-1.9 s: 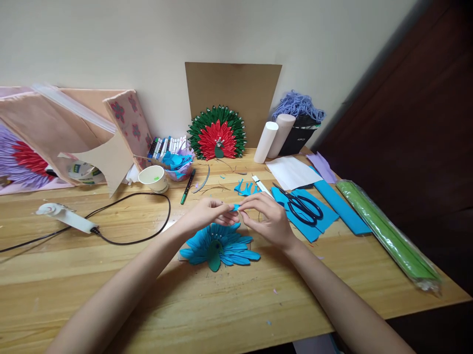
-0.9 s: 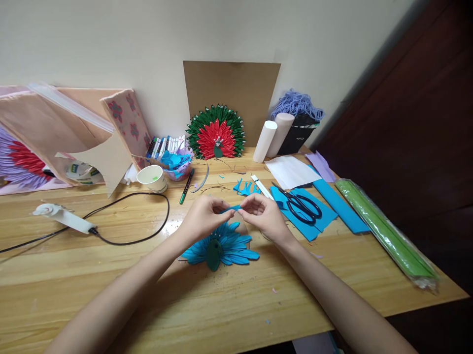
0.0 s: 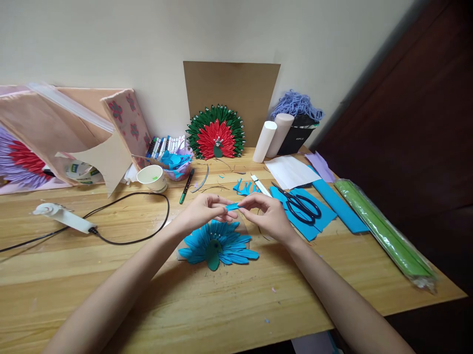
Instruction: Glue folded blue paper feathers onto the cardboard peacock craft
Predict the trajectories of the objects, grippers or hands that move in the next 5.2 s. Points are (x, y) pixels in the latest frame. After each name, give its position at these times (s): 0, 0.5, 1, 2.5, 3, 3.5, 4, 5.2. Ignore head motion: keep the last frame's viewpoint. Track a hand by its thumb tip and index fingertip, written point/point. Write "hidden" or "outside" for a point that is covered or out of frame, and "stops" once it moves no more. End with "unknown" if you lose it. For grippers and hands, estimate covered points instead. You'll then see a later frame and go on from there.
left hand: (229, 212)/(236, 206) (236, 211)/(237, 210) (237, 213)/(236, 216) (224, 198)/(230, 193) (231, 213)/(241, 209) (232, 211)/(239, 210) (232, 214)/(237, 214) (235, 211)/(234, 218)
right hand: (241, 209)/(238, 207) (240, 207)/(239, 207) (242, 211)/(240, 212) (244, 203)/(246, 205) (242, 210)/(243, 216) (241, 207)/(240, 204) (242, 211)/(241, 212) (240, 215)/(235, 214)

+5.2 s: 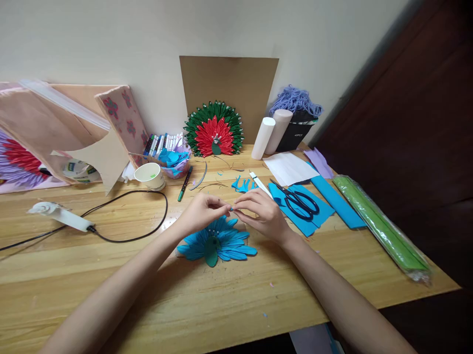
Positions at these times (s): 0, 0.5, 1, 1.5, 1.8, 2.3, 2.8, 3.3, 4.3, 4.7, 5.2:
folded blue paper feather: (231, 208) (231, 206) (225, 209) (226, 210) (229, 208) (233, 199) (230, 204) (229, 204) (231, 209) (233, 210) (188, 220)
left hand: (233, 208)/(232, 215) (234, 208)/(233, 215) (231, 210)/(235, 210) (230, 210)/(231, 213) (229, 209)/(233, 210) (227, 196)/(226, 207) (232, 202)/(229, 208) (232, 205)/(227, 211) (231, 212)/(226, 215) (232, 205)/(229, 214) (183, 213)/(185, 227)
right hand: (237, 212)/(233, 211) (236, 208)/(236, 207) (236, 209)/(245, 207) (238, 210)/(238, 207) (239, 208)/(238, 209) (243, 202)/(242, 202) (235, 205)/(235, 205) (235, 205)/(234, 205) (235, 208)/(233, 211) (236, 206)/(235, 210) (232, 207)/(231, 214)

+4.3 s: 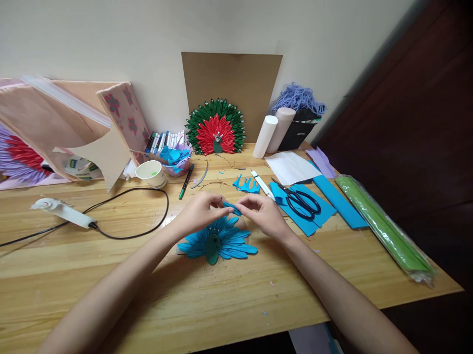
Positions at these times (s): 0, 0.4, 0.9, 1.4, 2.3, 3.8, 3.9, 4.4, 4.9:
folded blue paper feather: (232, 207) (234, 209) (189, 217) (67, 257) (28, 270) (36, 268) stops
white hot glue gun: (66, 211) (66, 211) (66, 211) (66, 211) (56, 237) (64, 237) (61, 237) stops
left hand: (233, 210)/(227, 213) (233, 203)/(230, 212) (184, 211)/(186, 224) (47, 258)/(67, 263) (7, 275)/(35, 275) (15, 273)/(41, 275) stops
right hand: (236, 206)/(234, 209) (237, 205)/(236, 208) (233, 206)/(232, 212) (115, 228)/(119, 218) (59, 251)/(85, 251) (67, 251)/(97, 250) (64, 250)/(92, 250) (69, 252)/(95, 251) (69, 252)/(95, 252)

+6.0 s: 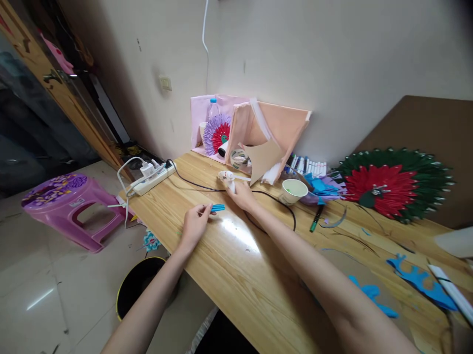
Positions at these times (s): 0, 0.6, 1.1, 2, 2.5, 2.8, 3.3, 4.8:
folded blue paper feather: (217, 207) (342, 244) (378, 279) (382, 287) stops
left hand: (212, 202)/(215, 210) (337, 233)/(331, 249) (368, 265)/(362, 283) (373, 272)/(364, 289) (375, 275)/(364, 289) stops
right hand: (228, 186)/(231, 189) (398, 271)/(389, 265) (413, 303)/(405, 295) (410, 304)/(409, 300) (407, 304)/(404, 304) (407, 305)/(403, 305) (400, 302)/(397, 304) (407, 305)/(401, 301)

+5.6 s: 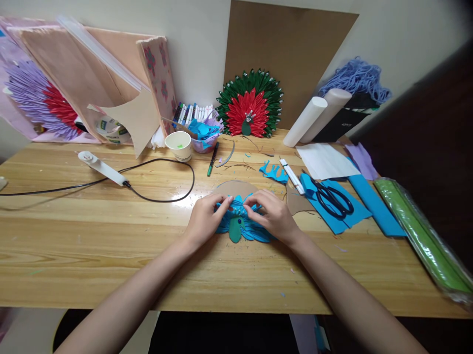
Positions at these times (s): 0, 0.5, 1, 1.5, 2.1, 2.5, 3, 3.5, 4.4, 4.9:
folded blue paper feather: (237, 204) (235, 202) (237, 200) (234, 196) (225, 189) (229, 176) (230, 184) (231, 188) (232, 190) (234, 194)
left hand: (233, 199)/(234, 210) (229, 195)/(230, 206) (231, 194)/(234, 191) (229, 193)/(229, 197) (222, 182)/(219, 185) (228, 166)/(224, 174) (232, 176)/(228, 182) (233, 179)/(229, 186) (232, 180)/(230, 185) (235, 185)/(230, 190)
right hand: (247, 205)/(247, 209) (252, 202)/(250, 204) (249, 202)/(249, 204) (247, 203)/(245, 204) (286, 174)/(281, 174) (350, 165)/(344, 171) (241, 196)/(241, 196) stops

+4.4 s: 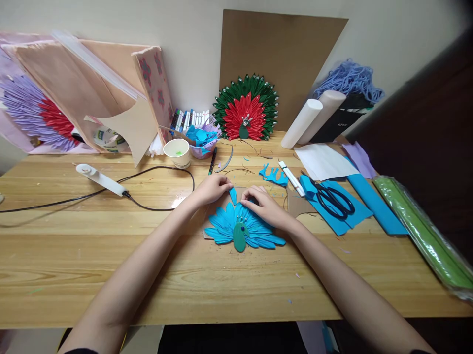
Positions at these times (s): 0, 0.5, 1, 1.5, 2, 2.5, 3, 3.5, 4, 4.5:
folded blue paper feather: (233, 196) (235, 199) (235, 200) (235, 202) (236, 204) (237, 204) (236, 204) (236, 205) (236, 206) hidden
left hand: (232, 185)/(230, 190) (235, 191)/(231, 196) (236, 192)/(233, 196) (241, 196)/(234, 197) (240, 196)/(233, 201) (241, 195)/(233, 201) (241, 197)/(232, 201) (241, 199)/(233, 200) (238, 201)/(234, 198) (254, 203)/(255, 199)
right hand: (242, 201)/(243, 203) (242, 201)/(243, 203) (242, 201)/(243, 203) (241, 204)/(242, 202) (242, 204)/(242, 202) (242, 203)/(243, 202) (241, 203)/(241, 201) (242, 200)/(242, 200) (246, 203)/(243, 205) (265, 185)/(261, 187)

